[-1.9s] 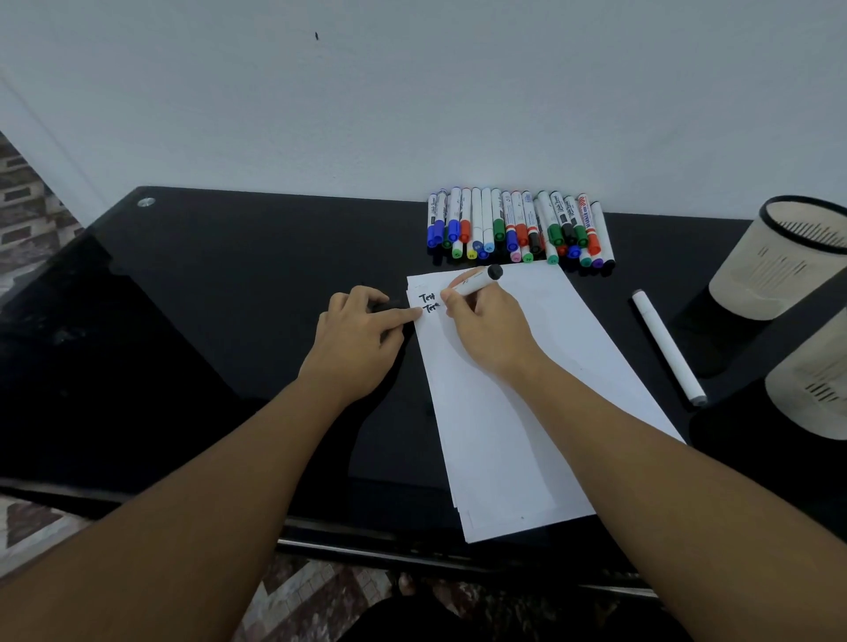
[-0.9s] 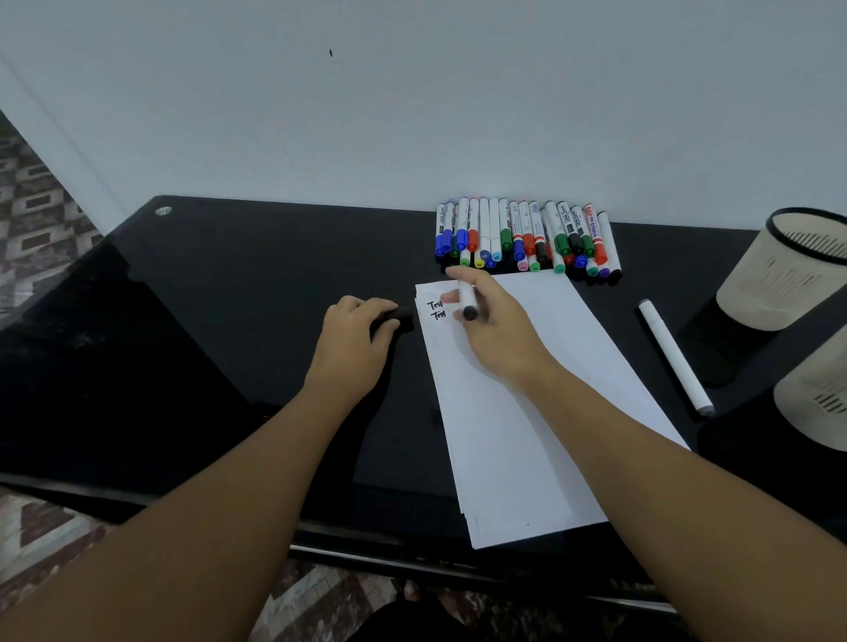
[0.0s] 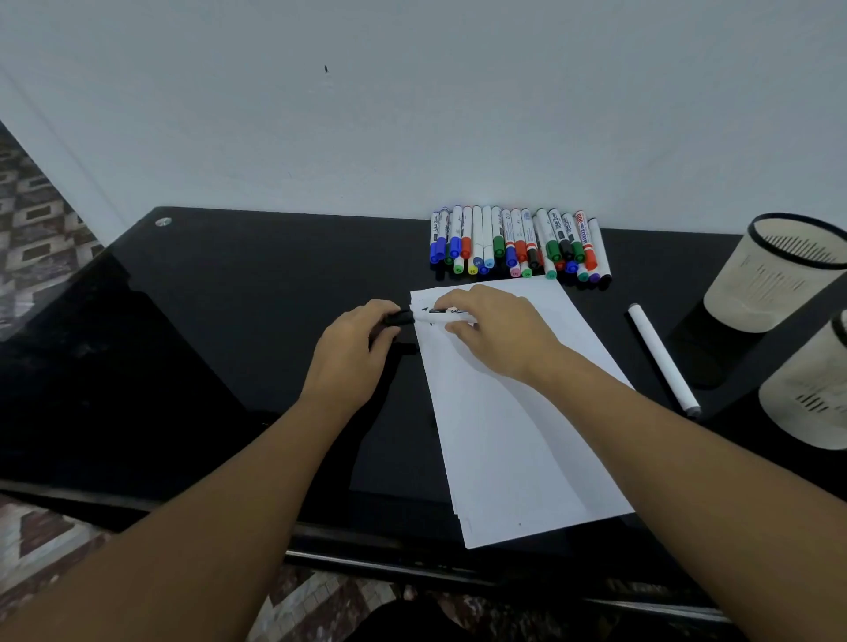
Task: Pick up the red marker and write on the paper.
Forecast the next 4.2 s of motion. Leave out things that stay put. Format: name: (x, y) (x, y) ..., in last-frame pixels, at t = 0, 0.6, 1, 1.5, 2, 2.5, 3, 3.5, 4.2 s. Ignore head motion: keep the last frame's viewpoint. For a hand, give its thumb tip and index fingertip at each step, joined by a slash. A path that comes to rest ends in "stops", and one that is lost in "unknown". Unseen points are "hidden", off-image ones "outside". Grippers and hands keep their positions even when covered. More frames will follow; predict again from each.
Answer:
black whiteboard marker with printed label: (450, 318) (457, 320) (472, 329) (487, 307) (587, 283) outside outside outside outside
black marker cap: (398, 318) (428, 308) (456, 313) (476, 290) (580, 333) outside hidden hidden hidden
left hand: (392, 328)/(399, 313) (420, 341)/(393, 290) (440, 358)/(424, 314) (440, 360)/(423, 317) (471, 392)/(453, 340) (477, 397)/(457, 343) (479, 395)/(459, 341) (481, 394)/(462, 340) (476, 388)/(461, 338)
right hand: (449, 318)/(434, 305) (442, 313)/(413, 276) (465, 325)/(442, 290) (486, 318)/(456, 311) (584, 292)/(589, 330) outside outside (726, 248)/(733, 240) (605, 283)/(598, 280)

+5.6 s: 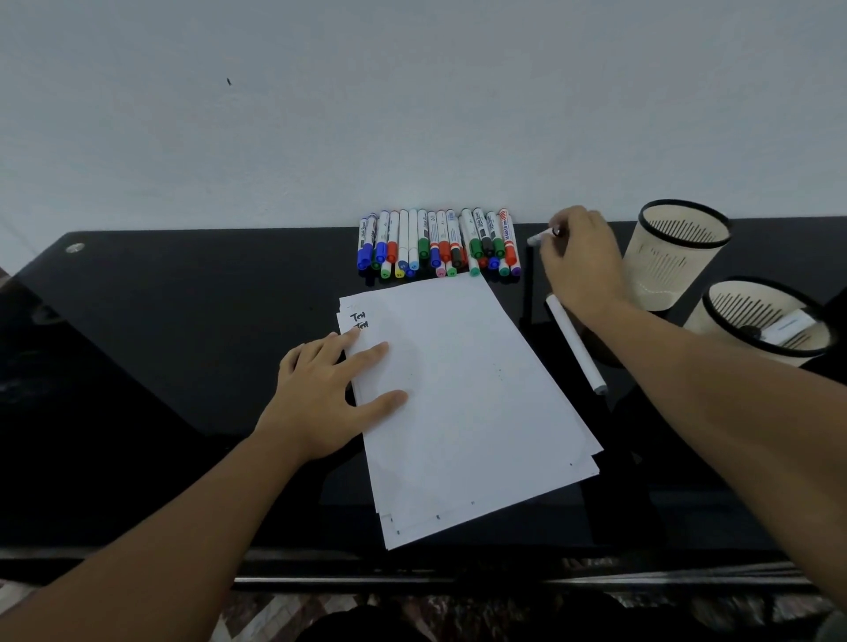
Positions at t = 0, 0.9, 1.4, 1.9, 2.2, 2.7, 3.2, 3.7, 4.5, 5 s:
slim white marker with black end: (545, 236) (449, 341) (444, 371) (381, 345) (396, 257) (406, 305) (399, 309) (399, 309) (409, 306) (407, 307)
white marker cap: hidden (376, 354) (329, 344) (336, 344) stops
left hand: (396, 389)/(384, 342) (372, 366)/(364, 333) (322, 354)/(310, 350) (324, 352)/(338, 324) (331, 352)/(342, 322) (334, 354)/(346, 329) (328, 351)/(338, 324) stops
right hand: (551, 235)/(557, 228) (386, 349)/(385, 339) (422, 314)/(395, 326) (395, 331)/(386, 327) (382, 277)/(393, 307) (370, 311)/(372, 319) (366, 315)/(366, 322) (369, 314)/(370, 322) stops

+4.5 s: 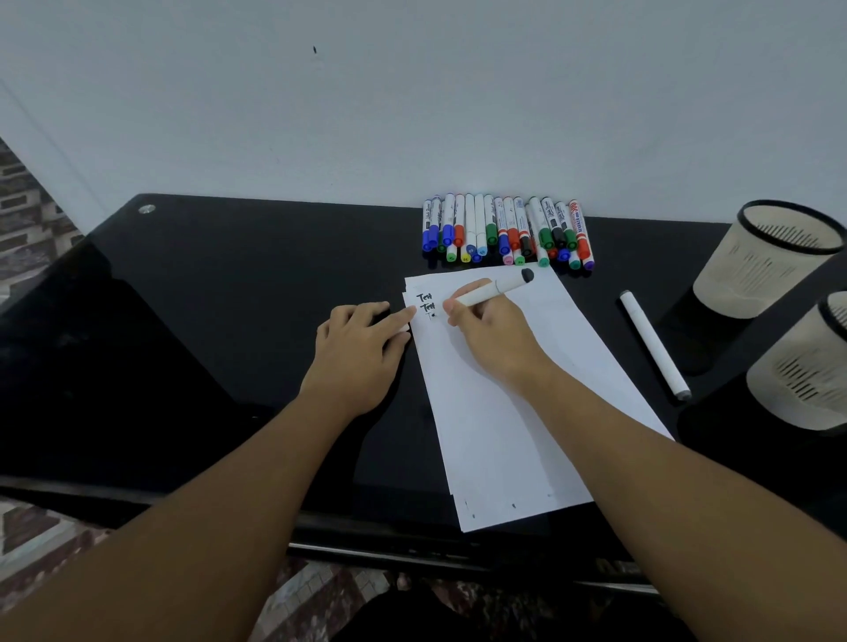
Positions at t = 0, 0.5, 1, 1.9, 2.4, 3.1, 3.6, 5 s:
slim white marker with black end: (486, 291) (481, 292) (483, 292) (484, 292) (455, 300) (456, 317) (453, 321) (494, 338)
white marker cap: (405, 327) (404, 328) (403, 328) (395, 329) (395, 324) (391, 315) (403, 325) hidden
left hand: (399, 330)/(409, 305) (398, 330)/(408, 305) (397, 330)/(409, 305) (398, 333)/(391, 308) (393, 329)/(399, 321) (383, 326)/(391, 316) (393, 333)/(401, 321) (467, 376)/(443, 305)
right hand: (447, 297)/(446, 304) (445, 298)/(445, 305) (448, 299)/(448, 304) (450, 297)/(452, 304) (474, 322)/(448, 265) (454, 320)/(445, 312) (436, 322)/(431, 311) (525, 350)/(501, 312)

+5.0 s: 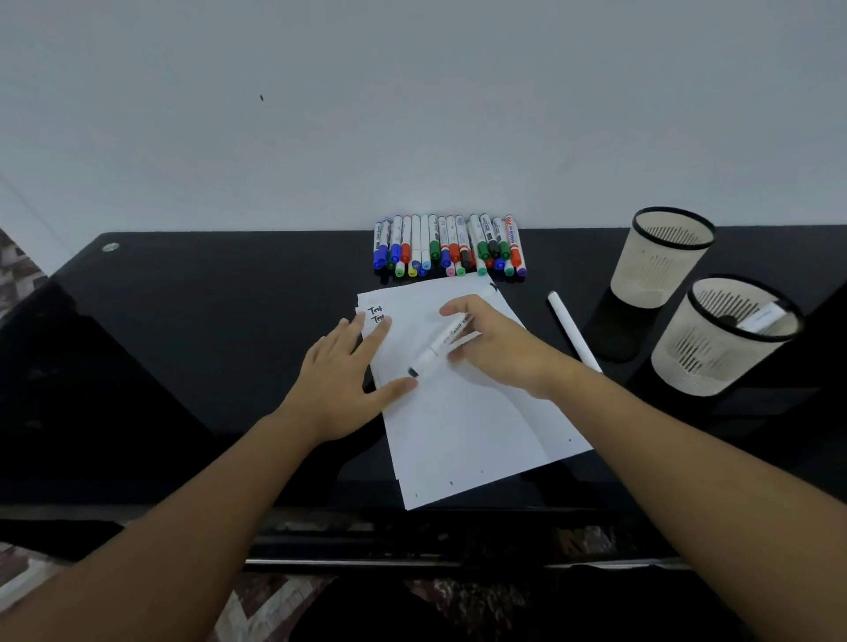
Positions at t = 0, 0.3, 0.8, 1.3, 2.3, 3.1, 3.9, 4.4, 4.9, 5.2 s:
slim white marker with black end: (442, 343) (487, 287) (701, 201) (728, 244) (735, 291) stops
red marker: (513, 242) (513, 242) (513, 242) (513, 242) (513, 242) (521, 239) (463, 323) (458, 332) (448, 327) (451, 349)
red marker cap: (516, 258) (516, 258) (516, 258) (516, 258) (516, 258) (525, 253) (427, 313) (399, 334) (376, 324) (359, 333)
left hand: (410, 375)/(389, 315) (421, 389)/(405, 340) (422, 391)/(405, 342) (426, 392)/(409, 342) (412, 365)/(396, 328) (406, 357)/(395, 328) (390, 344)/(375, 310) (388, 347)/(382, 317) (368, 336)/(366, 324) (352, 338)/(341, 321)
right hand: (462, 349)/(439, 317) (483, 305)/(480, 310) (693, 209)/(715, 220) (720, 255)/(747, 264) (537, 275)/(532, 269) (519, 254)/(523, 250) (425, 318)/(426, 308) (399, 332)/(406, 326) (416, 328)/(415, 313) (431, 304)/(403, 311)

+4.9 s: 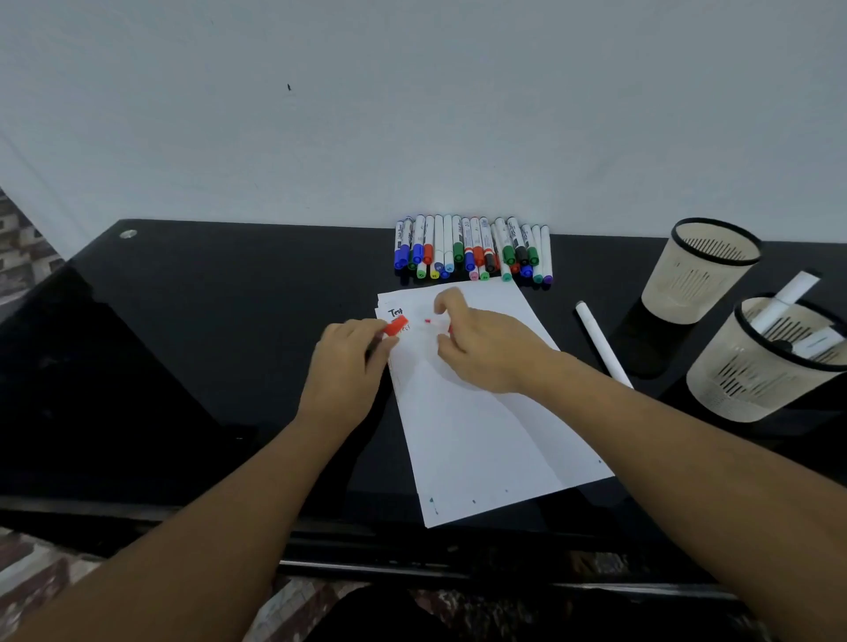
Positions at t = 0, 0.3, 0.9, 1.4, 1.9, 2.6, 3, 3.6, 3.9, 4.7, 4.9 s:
red marker: (470, 332) (472, 355) (442, 270) (448, 319) (446, 314) (442, 315) (451, 313) (450, 314) (449, 314) (452, 312) (459, 313)
red marker cap: (396, 326) (377, 334) (377, 334) (377, 333) (375, 334) stops
left hand: (387, 338)/(385, 326) (369, 339)/(358, 320) (369, 346)/(382, 318) (356, 345)/(373, 324) (358, 343)/(371, 321) (359, 343)/(372, 322) (359, 343)/(372, 322) (360, 342)/(373, 323) (360, 342)/(371, 323) (361, 343)/(365, 317) (360, 340)/(363, 328)
right hand: (438, 333)/(437, 316) (455, 307)/(425, 313) (426, 280)/(417, 282) (419, 312)/(423, 312) (413, 316)/(414, 326) (412, 318)/(417, 331) (420, 314)/(424, 330) (419, 316)/(425, 330) (418, 316)/(425, 330) (421, 314)/(427, 328) (434, 303)/(428, 299)

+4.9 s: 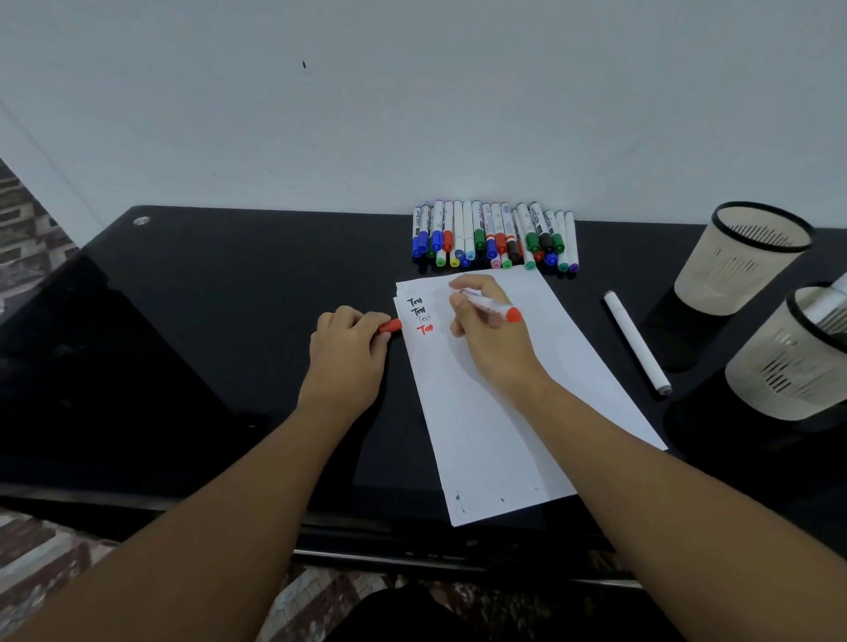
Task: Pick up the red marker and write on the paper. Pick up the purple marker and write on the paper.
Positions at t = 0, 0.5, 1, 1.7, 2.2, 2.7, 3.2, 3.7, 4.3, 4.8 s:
red marker: (484, 303) (481, 303) (461, 322) (462, 326) (476, 323) (516, 304) (737, 236) (842, 251) (823, 277) (807, 297)
red marker cap: (390, 326) (387, 320) (394, 320) (422, 308) (459, 304) (566, 295) (711, 283) (827, 314) hidden hidden
left hand: (380, 330)/(382, 317) (378, 327)/(384, 314) (386, 327)/(391, 312) (415, 346)/(396, 296) (419, 351)/(402, 319) (457, 397)/(443, 335) (458, 398)/(440, 338) (463, 399)/(445, 338) (465, 394)/(443, 336) (458, 361)/(435, 318)
right hand: (458, 292)/(451, 288) (471, 276)/(459, 249) (455, 324)/(442, 311) (443, 317)/(412, 272) (465, 317)/(435, 283) (513, 306)/(515, 308) (740, 240)/(744, 248) (839, 266)/outside (743, 234)/(743, 237) (598, 277)/(586, 270)

